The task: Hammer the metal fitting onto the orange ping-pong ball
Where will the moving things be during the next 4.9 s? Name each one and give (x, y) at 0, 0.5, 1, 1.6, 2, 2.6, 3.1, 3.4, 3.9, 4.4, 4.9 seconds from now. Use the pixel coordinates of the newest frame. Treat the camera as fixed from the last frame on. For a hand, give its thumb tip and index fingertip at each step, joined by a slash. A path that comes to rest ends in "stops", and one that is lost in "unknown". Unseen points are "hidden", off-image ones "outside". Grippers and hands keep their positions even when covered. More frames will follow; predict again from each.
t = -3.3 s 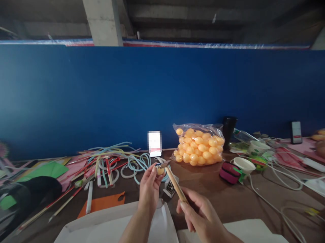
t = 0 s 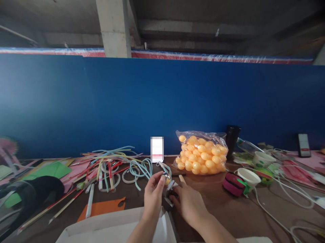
orange ping-pong ball with metal studs: (167, 179) (167, 179) (166, 179) (166, 180) (166, 180) (167, 181) (169, 182) stops
small metal thumbtack: hidden hidden (174, 187) (175, 185) (179, 181) (180, 181) (174, 183) stops
left hand: (164, 176)/(163, 172) (164, 176)/(164, 172) (163, 176)/(163, 172) (163, 176)/(163, 172) (164, 177)/(164, 173) (165, 178)/(164, 173) (166, 179)/(166, 175) (168, 180)/(167, 175) stops
right hand: (175, 196)/(172, 194) (174, 193)/(170, 193) (176, 187)/(173, 190) (175, 183)/(176, 188) (180, 180)/(181, 186) (181, 180)/(182, 187) (176, 185)/(175, 187) stops

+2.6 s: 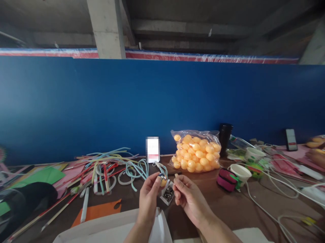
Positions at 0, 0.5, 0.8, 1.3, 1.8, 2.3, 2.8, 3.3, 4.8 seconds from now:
small metal thumbtack: (174, 180) (168, 182) stops
left hand: (159, 177)/(160, 173) (161, 179)/(161, 174) (163, 180)/(163, 175) (165, 180)/(164, 175) (166, 180)/(164, 175) (165, 180)/(164, 174) (164, 181)/(163, 174) (163, 181)/(163, 175) (167, 183)/(164, 176)
right hand: (175, 179)/(176, 185) (171, 184)/(170, 186) stops

